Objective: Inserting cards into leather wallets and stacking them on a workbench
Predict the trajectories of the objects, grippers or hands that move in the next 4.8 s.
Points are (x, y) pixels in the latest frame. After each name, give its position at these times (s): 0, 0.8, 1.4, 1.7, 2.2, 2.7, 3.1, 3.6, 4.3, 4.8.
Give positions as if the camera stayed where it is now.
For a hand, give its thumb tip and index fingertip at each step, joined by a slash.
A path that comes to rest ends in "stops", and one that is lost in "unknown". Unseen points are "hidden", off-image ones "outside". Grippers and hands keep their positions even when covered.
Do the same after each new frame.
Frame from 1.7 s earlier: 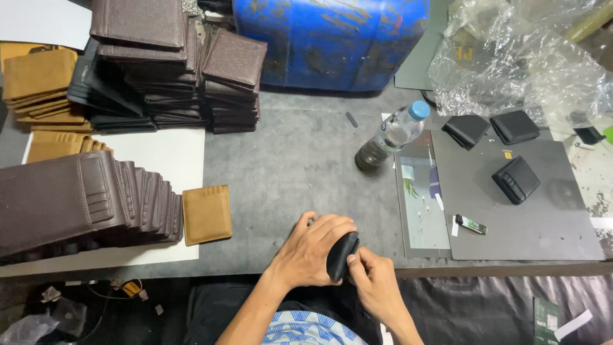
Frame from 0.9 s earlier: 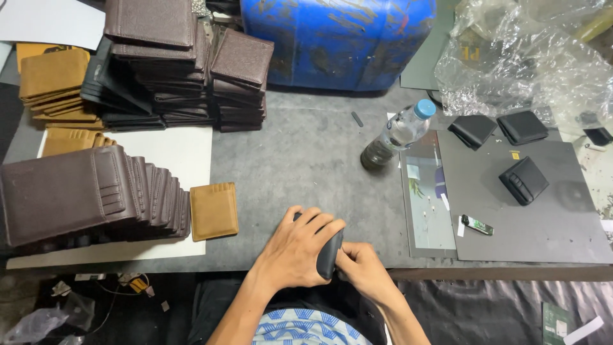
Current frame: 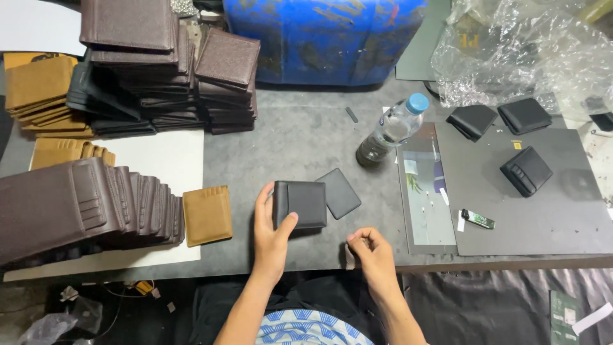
small grey-brown cloth: (351, 255) (339, 236) (326, 255) (319, 253) (326, 248) (323, 245) (332, 235) (365, 210) (393, 197) (392, 210)
clear plastic bottle with blue cap: (391, 130) (391, 130) (391, 130) (391, 130) (391, 130) (391, 130) (391, 130) (391, 130) (368, 154) (357, 158)
left hand: (294, 215)/(273, 185) (318, 230)/(324, 227) (311, 236)/(319, 233) (301, 258)/(328, 242) (323, 249)/(324, 245) (316, 237)/(312, 250) (322, 235)/(318, 253) (363, 179)/(348, 145) (375, 179)/(393, 147) (367, 161)/(386, 164)
right hand: (349, 237)/(354, 242) (354, 238)/(359, 230) (324, 258)/(320, 257) (326, 255)/(324, 258) (336, 244)/(321, 245) (335, 241)/(329, 224) (334, 230)/(322, 224) (367, 212)/(365, 206) (394, 203)/(393, 196) (391, 210)/(388, 203)

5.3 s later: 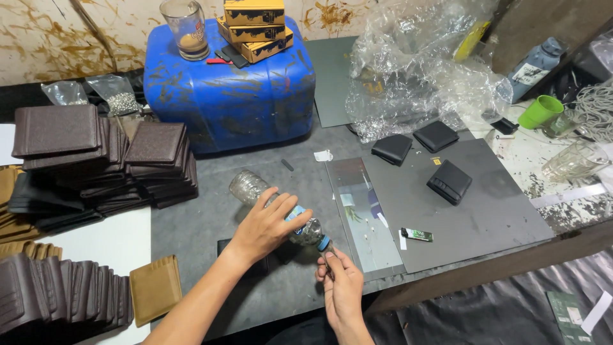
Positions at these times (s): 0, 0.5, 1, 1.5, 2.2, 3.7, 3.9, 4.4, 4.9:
black leather bifold wallet: (239, 261) (239, 261) (239, 261) (239, 261) (250, 272) (244, 272) (242, 271) (242, 271) (242, 266)
small grey-brown cloth: (329, 253) (333, 253) (325, 261) (315, 281) (295, 270) hidden hidden hidden hidden
clear plastic bottle with blue cap: (281, 210) (284, 211) (296, 167) (309, 177) stops
left hand: (290, 212)/(306, 213) (284, 233)/(309, 212) (315, 180)/(292, 146) (267, 214)/(263, 199) (251, 301)/(226, 262) (241, 307)/(222, 269) stops
right hand: (327, 254)/(324, 247) (334, 254)/(332, 247) (328, 261)/(325, 258) (317, 283)/(315, 276) (293, 270)/(289, 262) (245, 307)/(241, 293) (262, 279)/(253, 266) (264, 268)/(253, 257) (243, 284)/(233, 270)

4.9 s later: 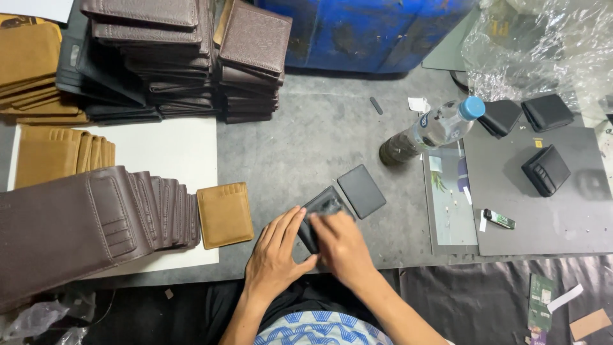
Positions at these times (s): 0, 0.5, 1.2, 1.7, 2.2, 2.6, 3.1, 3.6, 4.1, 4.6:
black leather bifold wallet: (322, 213) (318, 218) (317, 223) (324, 225) (324, 226) (329, 225) (324, 226) (319, 228) (324, 229) (332, 235)
left hand: (314, 250)/(303, 211) (315, 249)/(301, 211) (315, 250)/(294, 207) (314, 250)/(296, 209) (313, 250)/(297, 209) (313, 250)/(298, 209) (313, 250)/(297, 209) (313, 251)/(298, 207) (312, 257)/(294, 208) (333, 254)/(287, 211)
right hand: (319, 230)/(312, 215) (345, 200)/(336, 185) (342, 197)/(326, 183) (358, 232)/(353, 215) (347, 235)/(342, 219) (338, 231)/(332, 216) (336, 219)/(331, 204) (333, 207)/(328, 189) (309, 242)/(289, 227) (362, 254)/(354, 246)

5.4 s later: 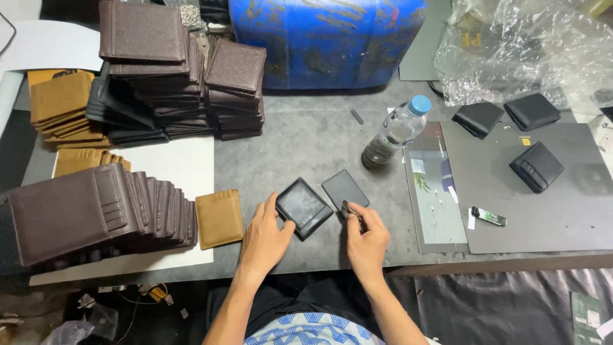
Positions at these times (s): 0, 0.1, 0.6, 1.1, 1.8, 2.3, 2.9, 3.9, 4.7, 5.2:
black leather bifold wallet: (304, 208) (306, 212) (309, 214) (310, 212) (309, 212) (309, 213) (310, 214) (321, 220) (315, 257) (322, 260)
small grey-brown cloth: (348, 210) (341, 210) hidden hidden hidden hidden hidden (366, 252) (354, 247) (345, 242)
left hand: (287, 226)/(275, 197) (295, 231)/(278, 204) (301, 234)/(282, 209) (303, 238)/(283, 211) (301, 234)/(282, 212) (298, 235)/(281, 213) (301, 237)/(284, 211) (316, 241)/(325, 202) (326, 282)/(328, 222) (333, 291)/(333, 227)
right hand: (354, 218)/(349, 207) (350, 216)/(344, 206) (330, 235)/(321, 226) (343, 211)/(338, 204) (331, 244)/(318, 237) (322, 249)/(315, 239) (347, 212)/(341, 205) (370, 260)/(363, 249) (341, 241)/(328, 226) (351, 246)/(343, 231)

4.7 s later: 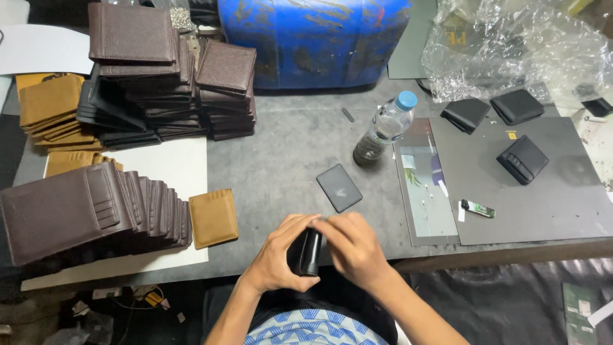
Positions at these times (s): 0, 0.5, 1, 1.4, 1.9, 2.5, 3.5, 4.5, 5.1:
black leather bifold wallet: (306, 252) (313, 255) (305, 243) (288, 245) (294, 253) (293, 258) (287, 255) (267, 245) (274, 237)
small grey-brown cloth: (345, 241) (335, 236) (318, 247) (330, 222) (318, 222) (305, 222) (294, 244) (271, 283) (270, 269)
left hand: (317, 276)/(318, 217) (325, 285)/(323, 222) (318, 267)/(313, 212) (278, 254)/(303, 208) (263, 245)/(294, 227) (257, 234)/(307, 231) (257, 226)/(297, 234) (224, 246)/(275, 222) (233, 240)/(285, 218)
right hand: (331, 235)/(317, 221) (341, 240)/(333, 226) (338, 255)/(322, 246) (338, 233)/(332, 216) (315, 231)/(305, 216) (320, 231)/(308, 216) (310, 248)/(296, 240) (289, 292)/(275, 279) (283, 285)/(275, 267)

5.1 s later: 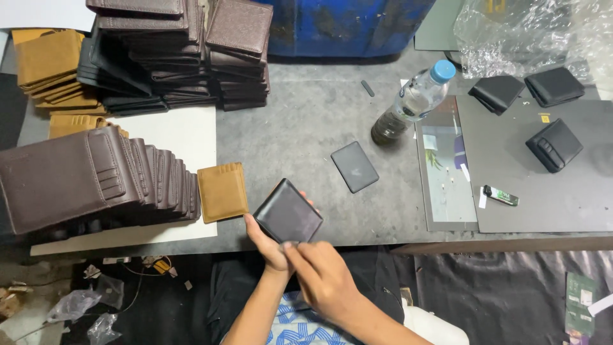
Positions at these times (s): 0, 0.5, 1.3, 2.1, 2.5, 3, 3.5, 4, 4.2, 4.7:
black leather bifold wallet: (287, 214) (289, 222) (300, 216) (306, 216) (289, 220) (287, 221) (288, 223) (306, 237) (289, 224) (290, 225)
small grey-brown cloth: (284, 246) (308, 209) (275, 242) (285, 234) (309, 242) hidden hidden hidden (301, 233) hidden
left hand: (245, 215)/(299, 194) (253, 218)/(290, 193) (264, 220)/(295, 192) (269, 209)/(324, 207) (244, 208)/(299, 192) (241, 217)/(300, 196) (247, 208)/(303, 196) (273, 204)/(318, 204) (251, 203)/(306, 201) (256, 209)/(309, 203)
right hand: (297, 263)/(290, 245) (321, 222)/(311, 207) (290, 259)/(281, 239) (299, 250)/(286, 235) (324, 255)/(313, 240) (316, 257)/(305, 239) (316, 241)/(308, 226) (334, 207)/(320, 197) (316, 246)/(303, 231) (315, 230)/(306, 213)

